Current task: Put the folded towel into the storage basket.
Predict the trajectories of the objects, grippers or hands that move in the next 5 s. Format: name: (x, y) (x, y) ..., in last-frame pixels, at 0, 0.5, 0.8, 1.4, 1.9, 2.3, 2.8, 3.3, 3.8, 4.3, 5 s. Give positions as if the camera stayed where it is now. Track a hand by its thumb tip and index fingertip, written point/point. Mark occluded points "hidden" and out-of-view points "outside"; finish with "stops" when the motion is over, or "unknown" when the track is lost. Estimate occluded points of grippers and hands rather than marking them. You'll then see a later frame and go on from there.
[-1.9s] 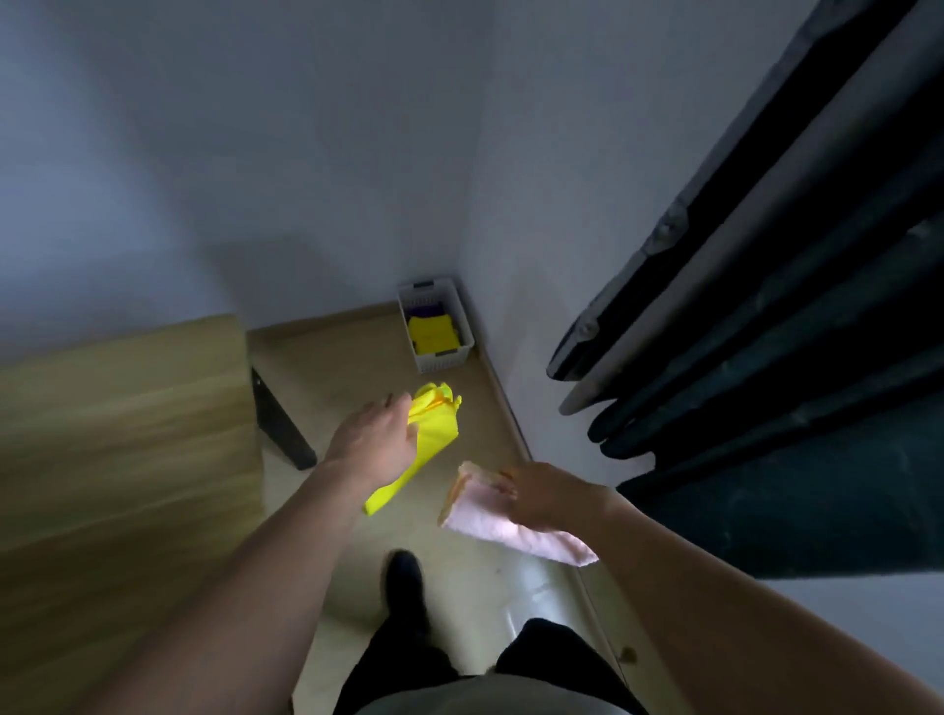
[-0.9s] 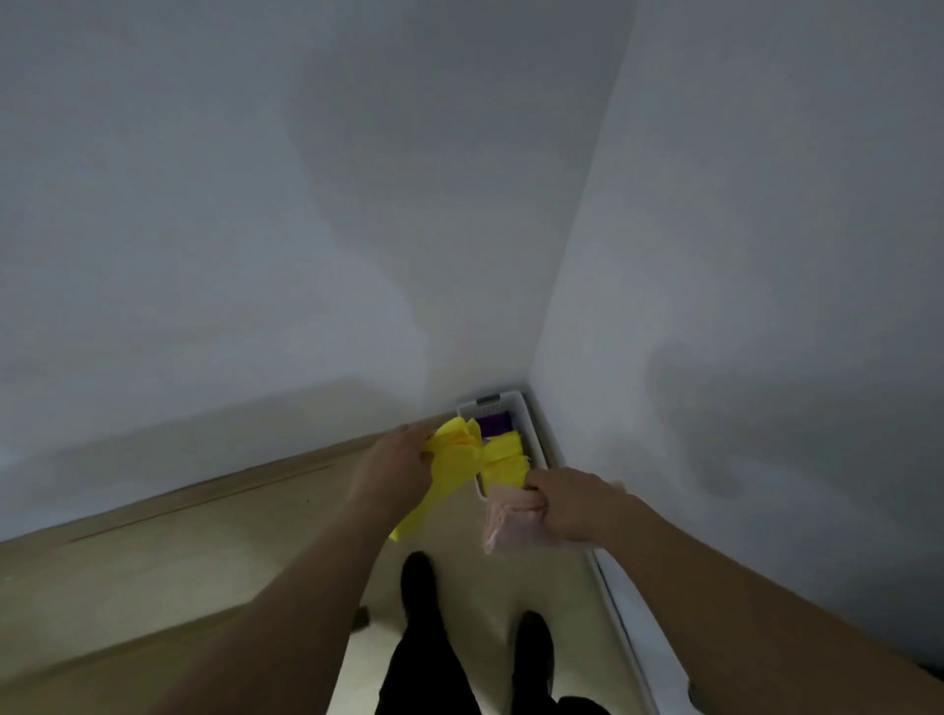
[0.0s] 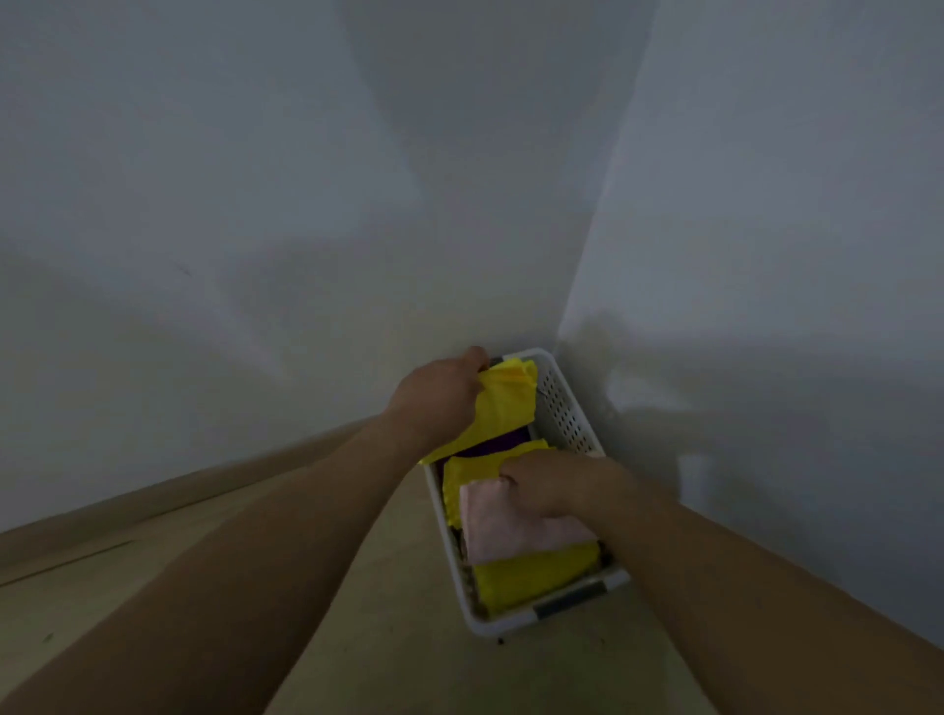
yellow folded towel: (491, 407) (506, 415) (516, 417) (510, 417) (498, 427) (491, 425) stops
pale pink folded towel: (519, 523) (522, 563) (518, 571) (515, 567) (514, 568) (515, 567) (536, 556) stops
left hand: (473, 380)/(479, 365) (493, 385)/(501, 367) (494, 393)/(506, 379) (488, 414)/(493, 400) (465, 438)/(476, 423) (454, 430)/(464, 415) (474, 254)/(456, 247) unknown
right hand: (510, 491)/(506, 492) (499, 532)/(507, 526) (505, 537)/(508, 534) (505, 536)/(507, 531) (507, 535)/(509, 532) (507, 525)/(507, 516) (750, 424)/(666, 350) unknown

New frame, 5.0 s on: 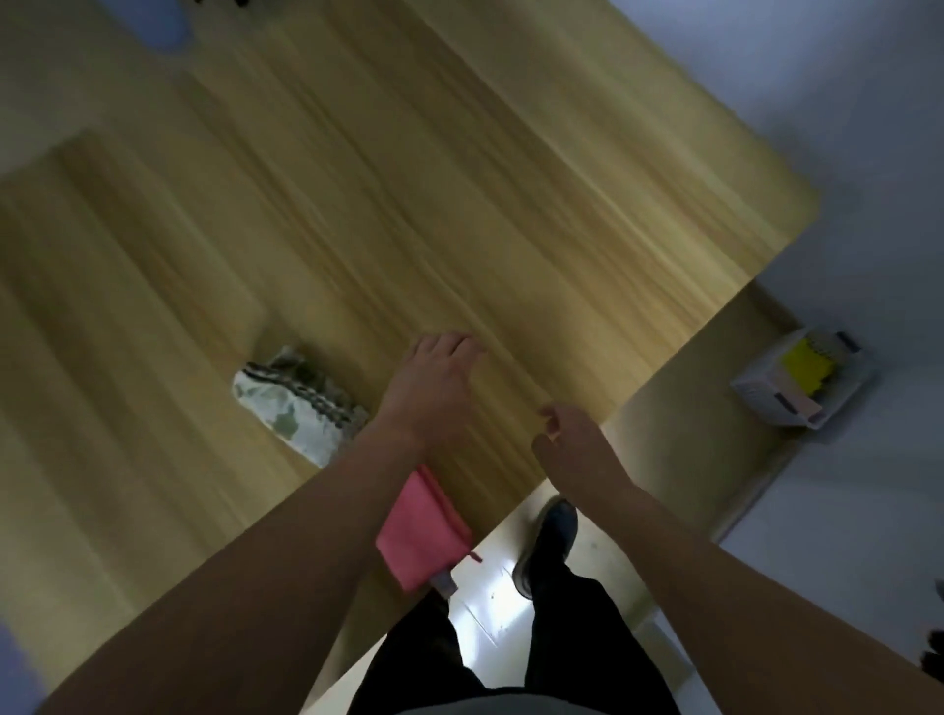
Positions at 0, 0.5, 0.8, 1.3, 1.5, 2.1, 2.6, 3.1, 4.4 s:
camouflage folded towel: (301, 408) (293, 420) (316, 431) (653, 408) (845, 417) outside outside (903, 322) (811, 376)
coral red folded towel: (422, 528) (396, 513) (411, 516) (700, 491) (875, 511) outside outside (896, 370) (810, 401)
left hand: (458, 386)/(479, 347) (332, 447)/(338, 396) (364, 441)/(349, 412) (647, 413)/(622, 396) (800, 405)/(798, 393) outside/(937, 298) outside (896, 313)/(892, 316) (821, 375)/(818, 376)
right hand: (538, 434)/(538, 408) (406, 512)/(441, 474) (429, 514)/(440, 500) (708, 489)/(704, 480) (879, 504)/(861, 497) outside outside (899, 376)/(891, 372) (815, 392)/(816, 391)

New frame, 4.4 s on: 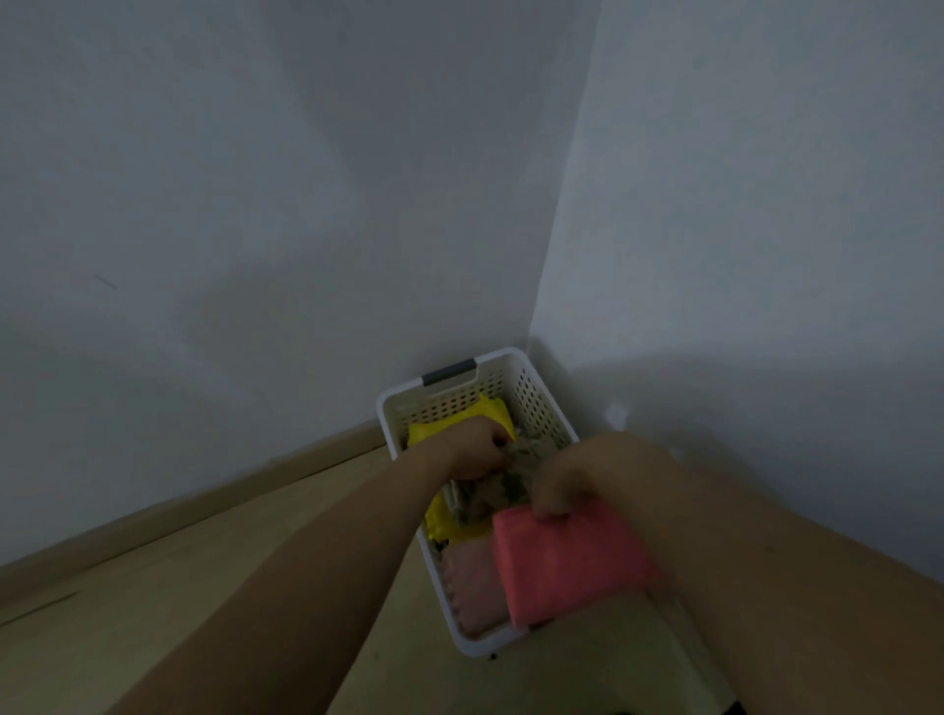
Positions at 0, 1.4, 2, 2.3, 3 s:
coral red folded towel: (572, 559) (471, 405) (458, 434) (455, 440) (449, 443)
left hand: (504, 460)/(504, 456) (358, 429)/(364, 433) (367, 425)/(371, 434) (367, 425)/(373, 432) (366, 425)/(364, 443)
right hand: (545, 507)/(543, 502) (453, 369)/(456, 375) (437, 404)/(442, 396) (442, 408)/(444, 407) (446, 419)/(445, 418)

